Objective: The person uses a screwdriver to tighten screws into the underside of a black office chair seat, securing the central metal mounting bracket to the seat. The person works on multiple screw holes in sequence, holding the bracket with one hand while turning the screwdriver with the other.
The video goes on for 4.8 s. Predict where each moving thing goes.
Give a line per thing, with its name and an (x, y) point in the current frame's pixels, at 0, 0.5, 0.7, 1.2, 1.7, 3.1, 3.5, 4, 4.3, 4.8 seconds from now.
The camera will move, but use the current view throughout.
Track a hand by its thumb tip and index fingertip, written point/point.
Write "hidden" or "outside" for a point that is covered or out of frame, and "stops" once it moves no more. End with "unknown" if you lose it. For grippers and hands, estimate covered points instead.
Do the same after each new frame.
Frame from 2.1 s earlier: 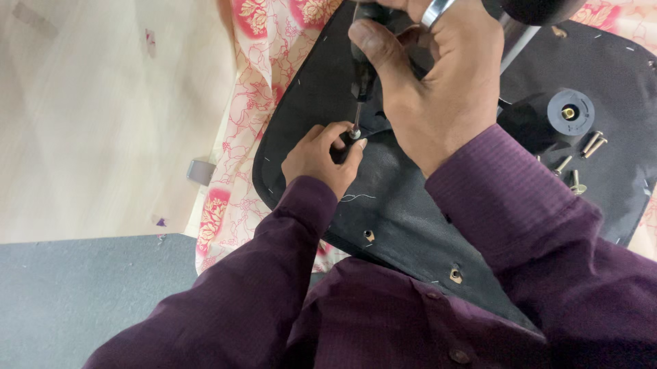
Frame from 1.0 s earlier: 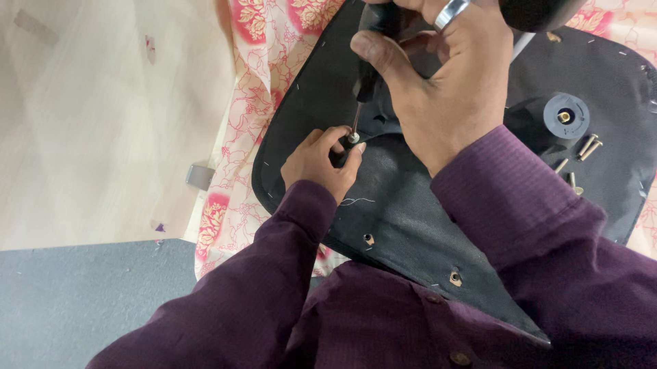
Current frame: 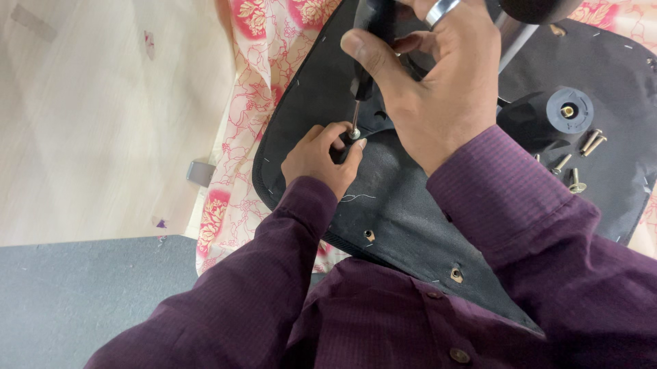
right hand: (355, 45)/(373, 6) (380, 33)/(388, 11) (356, 44)/(384, 19) (365, 34)/outside (366, 26)/(375, 0) (356, 42)/(368, 2) (349, 49)/(367, 4) (376, 40)/(388, 14) (373, 30)/(381, 8) (372, 46)/(382, 5)

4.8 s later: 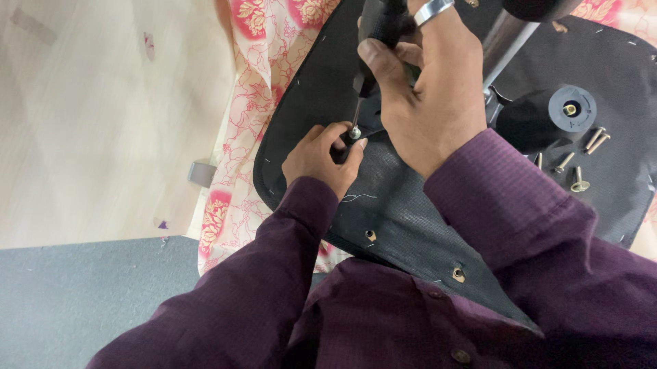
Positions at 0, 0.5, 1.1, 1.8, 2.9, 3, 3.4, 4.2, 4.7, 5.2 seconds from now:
black-handled screwdriver: (371, 59) (357, 67) (362, 64) (361, 58) (359, 50) (359, 50) (357, 61) (356, 60) (358, 67) (359, 59)
right hand: (369, 46)/(378, 4) (335, 52)/(343, 4) (350, 47)/(359, 8) (365, 34)/outside (359, 22)/outside (367, 21)/outside (351, 40)/outside (362, 35)/outside (336, 47)/(342, 20) (345, 42)/outside

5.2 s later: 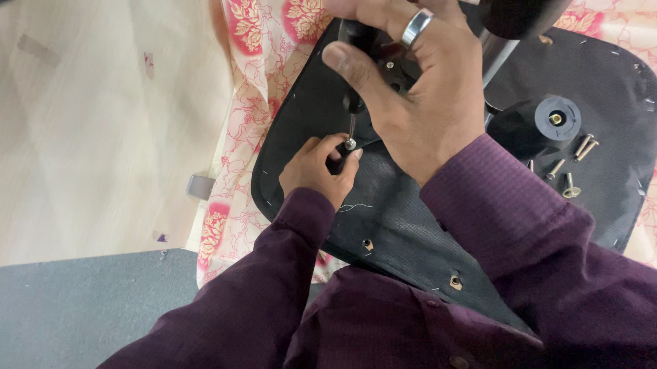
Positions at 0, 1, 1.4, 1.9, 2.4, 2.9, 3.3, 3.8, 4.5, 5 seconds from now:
black-handled screwdriver: (354, 79) (349, 82) (350, 79) (357, 78) (367, 80) (408, 77) (411, 96) (402, 87) (395, 89) (392, 91)
right hand: (341, 63)/(339, 17) (340, 63)/(344, 31) (355, 56)/(339, 14) (344, 65)/(344, 15) (357, 66)/(355, 19) (400, 67)/(400, 17) (408, 81)/(418, 45) (399, 75)/(409, 26) (391, 76)/(404, 27) (391, 78)/(399, 34)

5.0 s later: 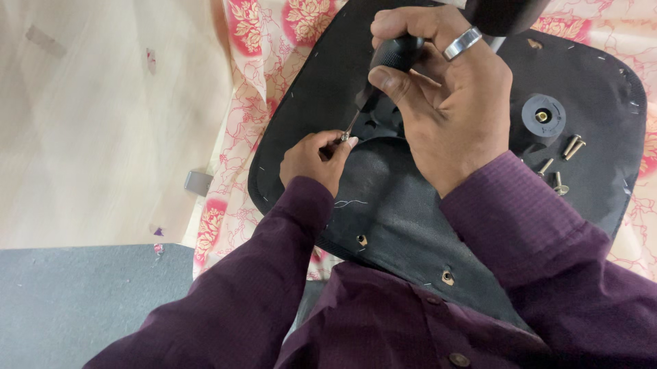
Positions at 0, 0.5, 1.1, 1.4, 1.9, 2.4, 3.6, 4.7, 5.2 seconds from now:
black-handled screwdriver: (376, 83) (373, 83) (362, 79) (364, 72) (358, 78) (362, 71) (348, 76) stops
right hand: (375, 71)/(381, 29) (372, 74)/(377, 30) (342, 63)/(341, 10) (358, 62)/(360, 6) (338, 68)/(346, 22) (369, 53)/outside (335, 73)/(333, 21) (333, 70)/(337, 25) (336, 77)/(340, 19)

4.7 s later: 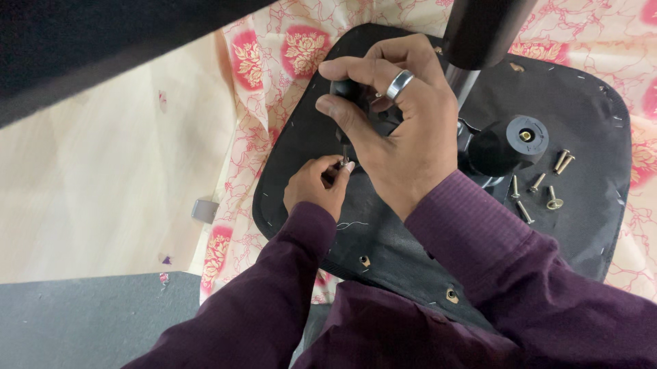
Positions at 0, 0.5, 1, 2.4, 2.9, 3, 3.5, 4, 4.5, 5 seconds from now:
right hand: (327, 109)/(328, 73) (330, 115)/(331, 69) (330, 111)/(330, 59) (350, 96)/(339, 47) (353, 103)/(342, 54) (339, 102)/(335, 59) (334, 108)/(336, 62) (353, 94)/(344, 59) (329, 107)/(323, 64) (337, 98)/(332, 68)

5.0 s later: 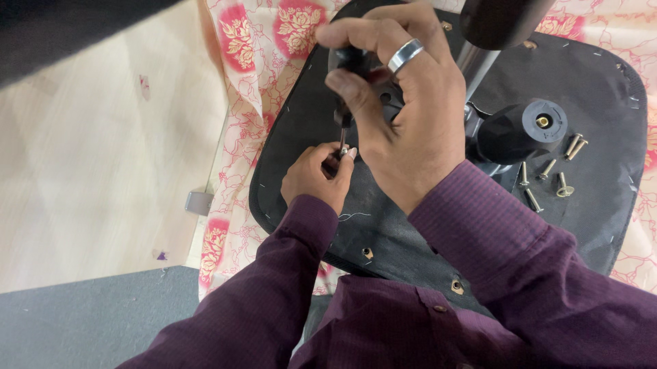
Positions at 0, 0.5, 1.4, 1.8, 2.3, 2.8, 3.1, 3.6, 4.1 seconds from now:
black-handled screwdriver: (346, 95) (344, 96) (346, 97) (347, 89) (373, 83) (377, 86) (378, 88) (378, 92) (379, 94)
left hand: (352, 155)/(342, 152) (352, 155)/(342, 152) (351, 155)/(344, 152) (351, 151)/(343, 150) (350, 151)/(341, 151) (350, 148)/(338, 154) (346, 149)/(344, 146) (348, 150)/(347, 137) (353, 150)/(337, 153)
right hand: (337, 79)/(331, 43) (335, 87)/(326, 37) (326, 87)/(330, 45) (334, 75)/(334, 12) (364, 71)/(369, 27) (369, 73)/(376, 26) (369, 83)/(373, 36) (367, 81)/(371, 34) (374, 89)/(376, 45)

